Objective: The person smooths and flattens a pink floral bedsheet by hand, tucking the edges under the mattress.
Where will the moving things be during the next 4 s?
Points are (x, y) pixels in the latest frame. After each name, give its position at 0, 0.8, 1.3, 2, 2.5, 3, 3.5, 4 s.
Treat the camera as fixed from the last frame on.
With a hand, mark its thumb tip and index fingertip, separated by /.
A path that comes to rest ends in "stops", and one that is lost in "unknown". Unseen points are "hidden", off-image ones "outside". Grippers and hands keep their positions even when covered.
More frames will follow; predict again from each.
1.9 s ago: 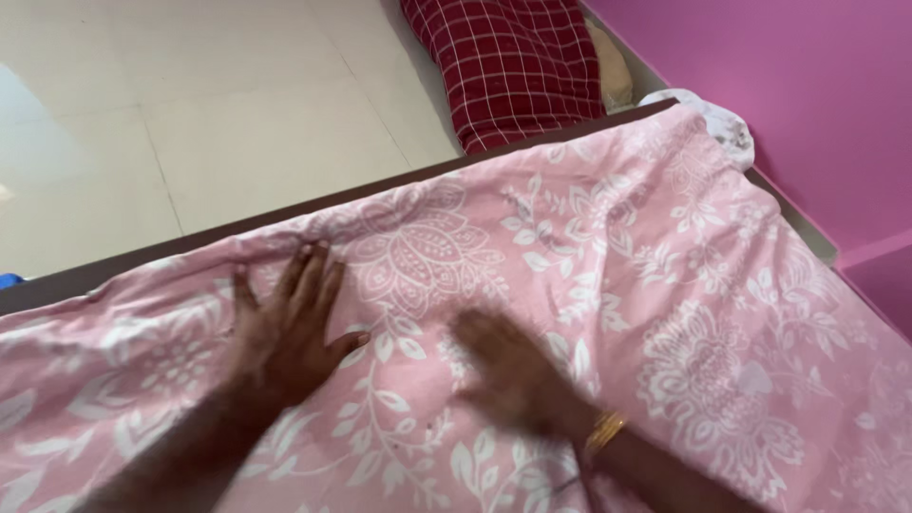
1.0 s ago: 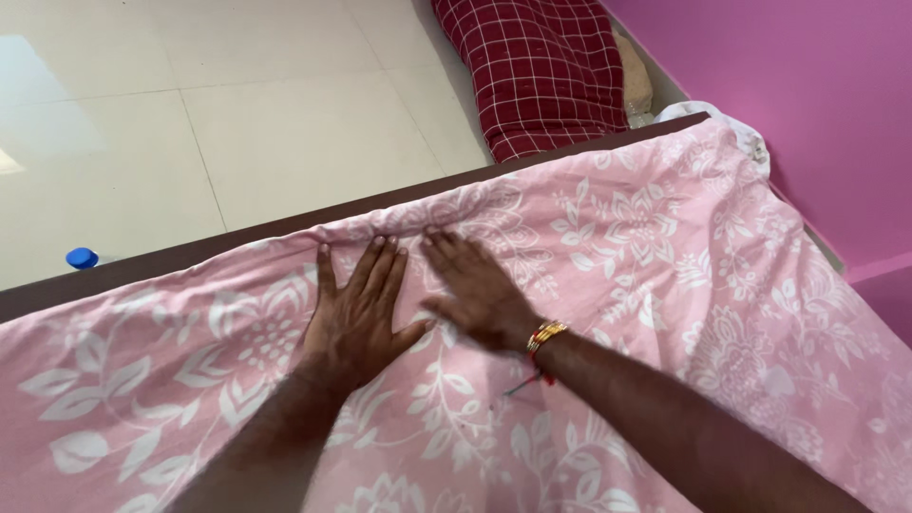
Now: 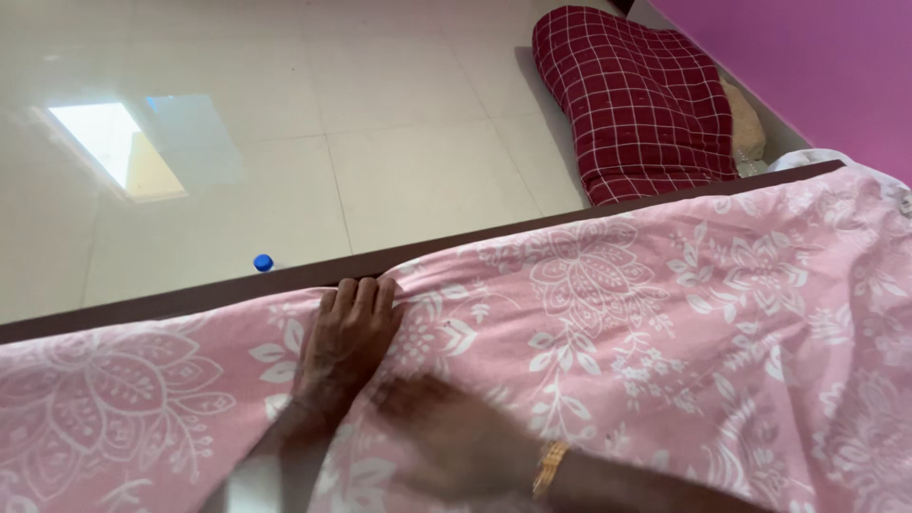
pink floral bedsheet: (556, 363) (567, 369) (560, 365) (585, 398) (575, 404) (598, 382) (626, 395) (635, 408)
left hand: (400, 308)/(382, 288) (403, 329)/(381, 275) (408, 316)/(383, 286) (402, 320)/(376, 275) (404, 317)/(377, 274) (397, 314)/(380, 268) (399, 319)/(383, 269) (391, 315)/(386, 264)
right hand: (398, 481)/(379, 400) (472, 325)/(501, 267) (438, 364)/(455, 293) (490, 335)/(518, 273) (467, 360)/(475, 286) (434, 416)/(423, 349) (583, 331)/(589, 292) (653, 338)/(677, 303)

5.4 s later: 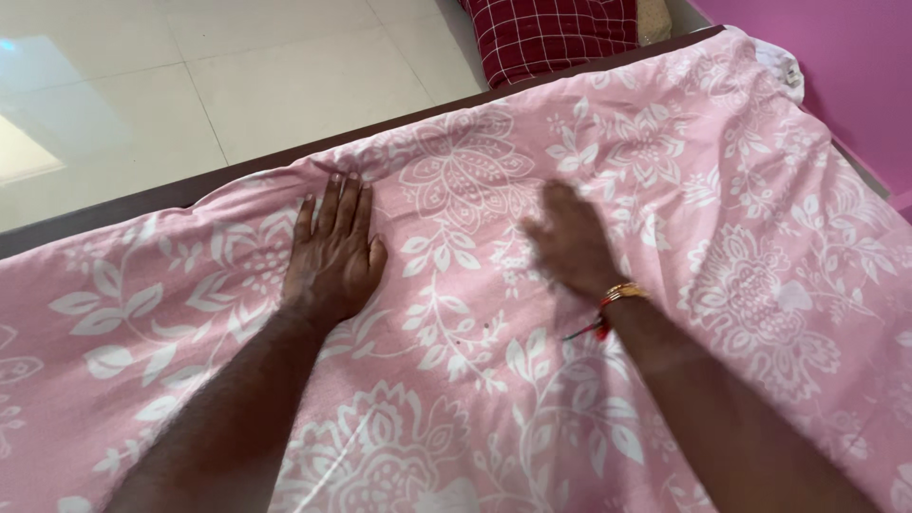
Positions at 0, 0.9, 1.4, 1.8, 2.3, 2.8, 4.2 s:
pink floral bedsheet: (499, 306) (513, 297) (566, 289) (579, 272) (589, 267) (572, 262) (568, 262)
left hand: (377, 239)/(363, 185) (381, 240)/(365, 186) (392, 239)/(379, 182) (514, 257)/(520, 197) (530, 256)/(535, 204) (535, 261)/(526, 204) (428, 211)/(396, 150)
right hand: (525, 223)/(548, 182) (539, 199)/(554, 163) (563, 323)/(564, 274) (600, 295)/(609, 247) (743, 256)/(763, 226) (654, 247)/(655, 221) (587, 233)/(589, 203)

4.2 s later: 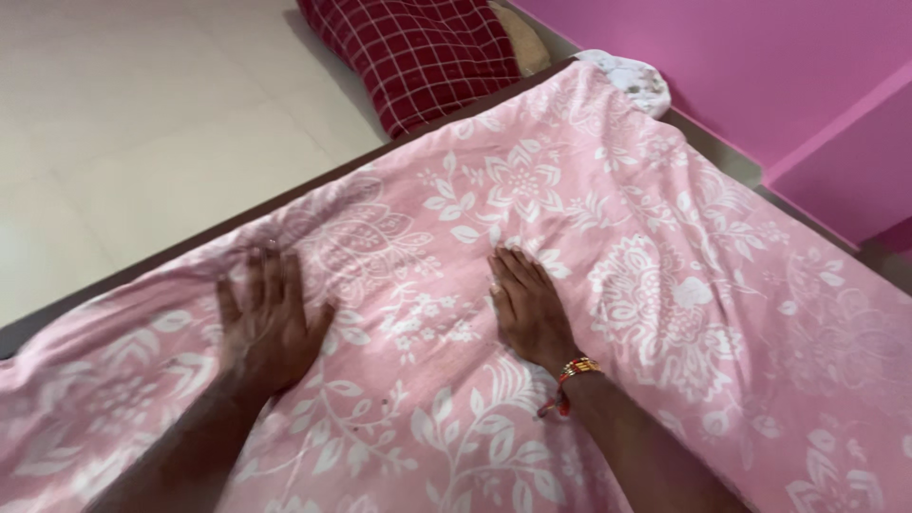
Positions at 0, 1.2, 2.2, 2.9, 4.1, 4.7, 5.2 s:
pink floral bedsheet: (484, 321) (492, 334) (521, 303) (466, 324) (528, 297) (512, 282) (498, 296)
left hand: (334, 302)/(287, 247) (320, 321)/(306, 297) (296, 346)/(397, 264) (364, 287)/(382, 242) (433, 275)/(447, 241) (428, 267)/(445, 219) (403, 234)/(375, 203)
right hand: (496, 288)/(493, 257) (485, 297)/(492, 258) (461, 378)/(452, 309) (487, 318)/(478, 288) (450, 401)/(446, 347) (565, 272)/(566, 242) (495, 270)/(505, 232)

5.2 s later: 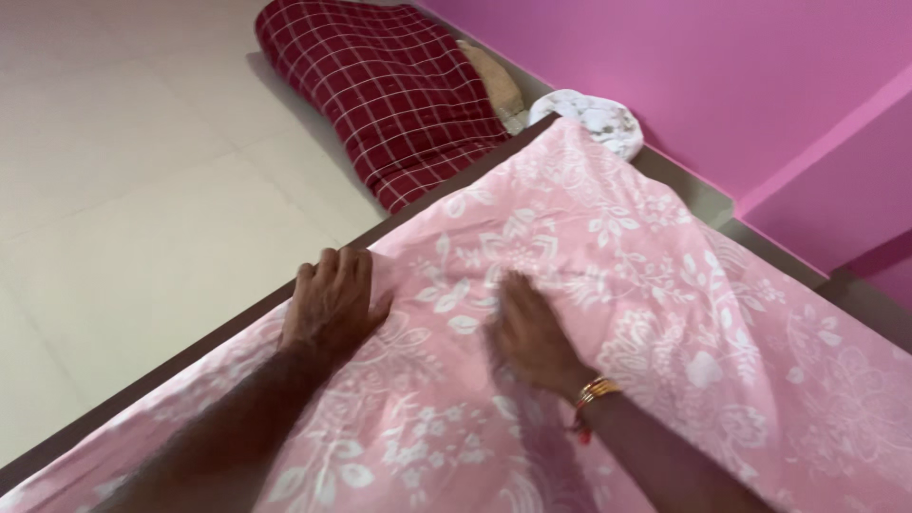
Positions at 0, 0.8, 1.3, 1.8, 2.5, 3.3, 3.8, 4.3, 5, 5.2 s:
pink floral bedsheet: (499, 356) (501, 348) (524, 344) (566, 327) (575, 329) (558, 335) (553, 343) (554, 323) (545, 324) (527, 322)
left hand: (390, 299)/(356, 265) (375, 301)/(399, 267) (352, 303)/(381, 262) (429, 293)/(434, 268) (534, 359)/(562, 308) (510, 361)/(524, 310) (440, 310)/(454, 286) (423, 276)/(467, 238) (414, 311)/(479, 230) (417, 308)/(480, 226)
right hand: (491, 324)/(499, 282) (535, 275)/(552, 252) (571, 331)/(586, 286) (580, 398)/(577, 349) (680, 336)/(698, 304) (642, 331)/(662, 298) (629, 329)/(648, 299) (699, 354)/(689, 329) (529, 327)/(515, 291) (556, 309)/(538, 273)

